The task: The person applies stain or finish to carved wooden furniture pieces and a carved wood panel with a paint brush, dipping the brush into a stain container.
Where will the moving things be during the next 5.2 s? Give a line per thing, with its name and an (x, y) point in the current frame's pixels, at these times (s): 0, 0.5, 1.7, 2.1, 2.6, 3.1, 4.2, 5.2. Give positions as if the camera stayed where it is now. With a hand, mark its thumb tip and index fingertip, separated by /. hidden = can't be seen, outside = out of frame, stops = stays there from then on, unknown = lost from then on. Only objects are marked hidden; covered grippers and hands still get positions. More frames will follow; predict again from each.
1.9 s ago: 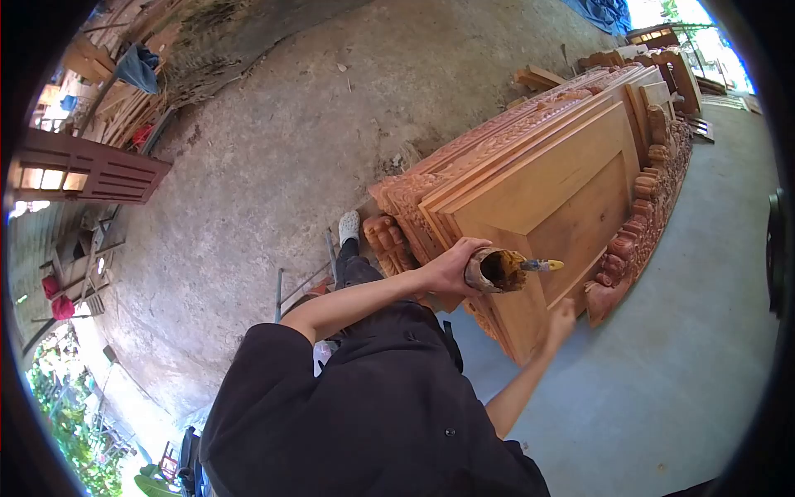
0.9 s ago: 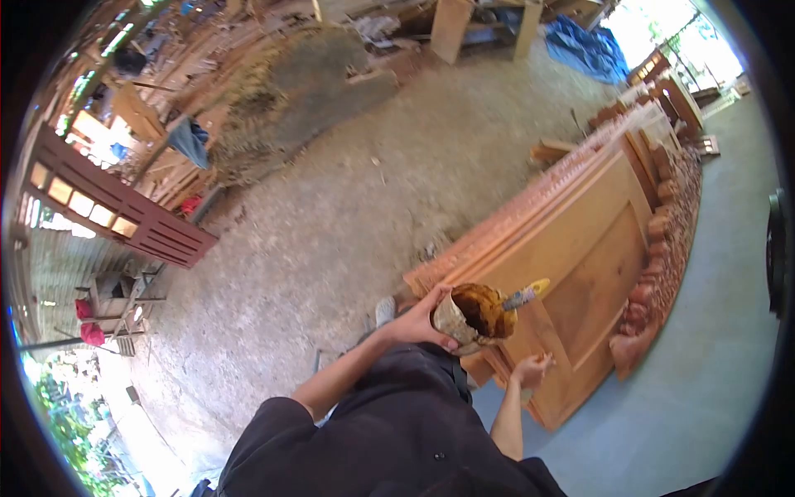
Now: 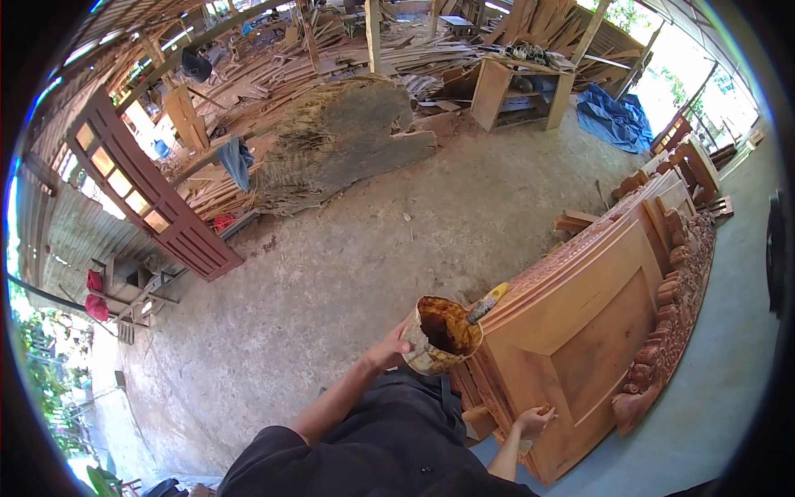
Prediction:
stain container with yellow-handled brush: (441, 335) (423, 319) (370, 225) (386, 186) (380, 166) (412, 170) (527, 187) (561, 177)
orange-handled paint brush: (535, 425) (535, 425) (513, 214) (461, 205) (416, 177) (437, 285) (577, 266) (591, 246)
left hand: (408, 347)/(428, 316) (387, 324)/(416, 307) (342, 226)/(365, 219) (364, 182)/(385, 179) (370, 153)/(388, 162) (411, 156)/(423, 170) (531, 175)/(535, 190) (564, 168)/(568, 182)
right hand: (546, 408)/(555, 408) (547, 407)/(555, 408) (524, 196)/(522, 194) (483, 207)/(473, 205) (423, 176)/(423, 182) (438, 286)/(436, 289) (574, 265)/(573, 271) (590, 246)/(587, 250)

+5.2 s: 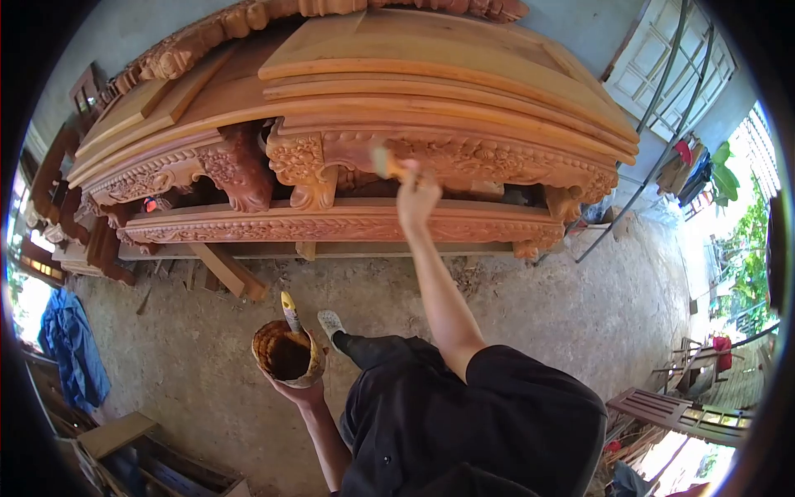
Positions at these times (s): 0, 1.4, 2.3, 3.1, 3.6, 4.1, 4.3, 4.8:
stain container with yellow-handled brush: (288, 354) (280, 338) (331, 339) (293, 315) (279, 277) (276, 262) (270, 265) (226, 265)
orange-handled paint brush: (394, 165) (481, 180) (417, 171) (318, 166) (325, 139) (295, 131) (303, 126) (263, 138)
left hand: (264, 367)/(276, 333) (256, 348)/(269, 316) (296, 344)/(320, 319) (256, 331)/(272, 301) (242, 294)/(260, 263) (242, 275)/(263, 246) (233, 276)/(253, 250) (195, 273)/(213, 249)
right hand: (412, 162)/(404, 168) (527, 197)/(504, 196) (428, 183)/(421, 187) (331, 176)/(328, 179) (332, 142)/(342, 147) (299, 139)/(309, 148) (302, 128)/(310, 140) (274, 125)/(276, 145)

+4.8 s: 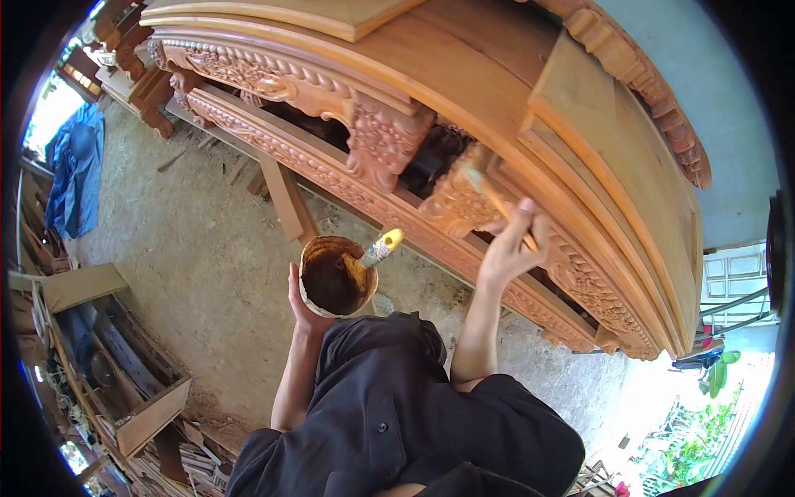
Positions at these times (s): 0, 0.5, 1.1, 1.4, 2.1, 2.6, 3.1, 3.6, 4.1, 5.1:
stain container with yellow-handled brush: (338, 277) (253, 260) (224, 251) (233, 242) (286, 167) (277, 163) (261, 157) (250, 147) (222, 130) (203, 117)
orange-handled paint brush: (496, 199) (360, 124) (538, 43) (537, 30) (543, 30) (540, 45) (536, 50) (499, 34) (520, 36) (536, 37)
left hand: (289, 264)/(326, 245) (212, 249)/(244, 230) (188, 241)/(217, 222) (198, 231)/(229, 213) (258, 137)/(291, 133) (269, 123)/(295, 132) (253, 119)/(279, 129) (244, 111)/(268, 119) (224, 137)/(249, 121) (196, 114)/(226, 101)
right hand: (521, 199)/(509, 227) (380, 127)/(377, 145) outside/(556, 27) (535, 14)/(541, 19) (544, 23)/(549, 29) (544, 23)/(551, 37) (539, 19)/(550, 35) (514, 3)/(523, 22) outside/(537, 15) (541, 12)/(546, 27)

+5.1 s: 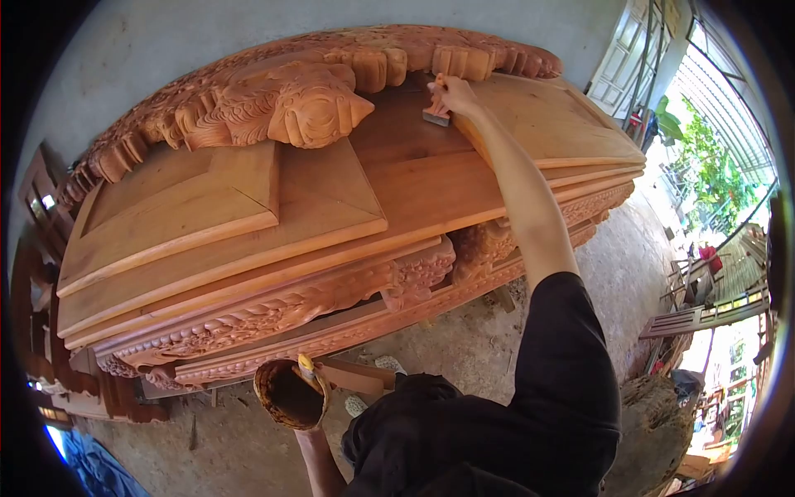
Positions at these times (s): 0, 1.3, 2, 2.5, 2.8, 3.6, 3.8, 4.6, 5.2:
stain container with yellow-handled brush: (292, 394) (267, 385) (301, 366) (305, 373) (289, 385) (282, 391) (274, 407) (242, 417) (247, 417)
orange-handled paint brush: (437, 107) (405, 120) (376, 120) (358, 131) (371, 149) (374, 117) (352, 153) (299, 193) (302, 191)
left hand: (284, 398)/(292, 364) (268, 395)/(264, 349) (283, 368)/(288, 327) (287, 367)/(297, 332) (274, 381)/(282, 344) (291, 385)/(290, 359) (275, 403)/(282, 375) (230, 421)/(241, 382) (232, 418)/(248, 383)
right hand: (428, 84)/(435, 92) (409, 85)/(410, 94) (383, 84)/(377, 91) (386, 99)/(378, 108) (394, 104)/(387, 116) (359, 43)/(370, 66) (351, 123)/(363, 120) (300, 126)/(310, 143) (316, 136)/(320, 149)

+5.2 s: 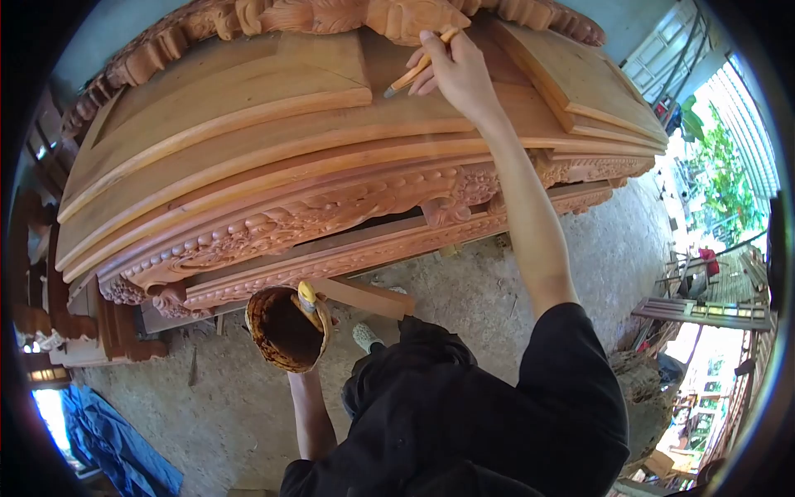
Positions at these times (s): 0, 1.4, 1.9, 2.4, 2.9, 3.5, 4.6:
stain container with yellow-handled brush: (288, 328) (323, 327) (310, 336) (329, 337) (352, 339) (363, 323) (384, 325)
orange-handled paint brush: (412, 72) (291, 17) (323, 13) (291, 23) (344, 27) (437, 42) (423, 74)
left hand: (272, 330)/(292, 287) (274, 320)/(298, 293) (267, 337)/(292, 308) (273, 337)/(302, 308) (293, 334)/(318, 304) (303, 312)/(331, 284) (328, 308)/(367, 287)
right hand: (444, 26)/(437, 40) (269, 4)/(289, 7) outside (304, 21)/(311, 21) (336, 27)/(338, 21) (430, 64)/(418, 50) (429, 15)/(432, 33)

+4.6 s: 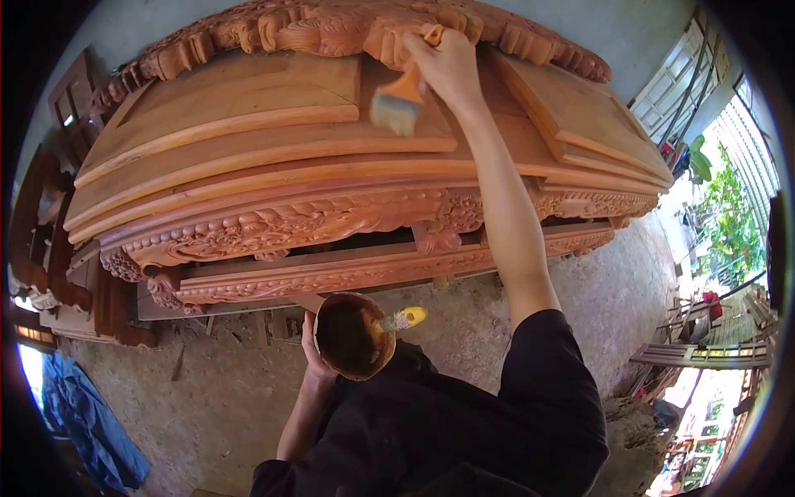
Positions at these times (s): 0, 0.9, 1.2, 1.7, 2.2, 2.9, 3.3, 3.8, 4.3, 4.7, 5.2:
stain container with yellow-handled brush: (354, 335) (370, 338) (395, 349) (422, 364) (450, 377) (459, 415) (462, 433) (454, 457) (463, 479) outside (467, 495)
orange-handled paint brush: (402, 93) (487, 127) (494, 140) (533, 156) (550, 153) (478, 186) (445, 270) (518, 394) (525, 439) (529, 471) (524, 470)
left hand: (303, 310)/(342, 296) (402, 338)/(370, 306) (419, 339)/(396, 311) (408, 349)/(420, 326) (453, 385)/(452, 351) (452, 427)/(459, 382) (452, 447)/(460, 404) (416, 463)/(439, 440) (435, 493)/(451, 472) outside/(439, 496) outside/(453, 492)
right hand: (408, 38)/(412, 56) (497, 87)/(492, 105) (512, 83)/(510, 104) (547, 117)/(534, 128) (549, 144)/(546, 147) (478, 184)/(481, 186) (437, 278)/(439, 272) (509, 391)/(515, 386) (544, 435)/(538, 433) (551, 460)/(543, 461) (527, 468)/(528, 465)

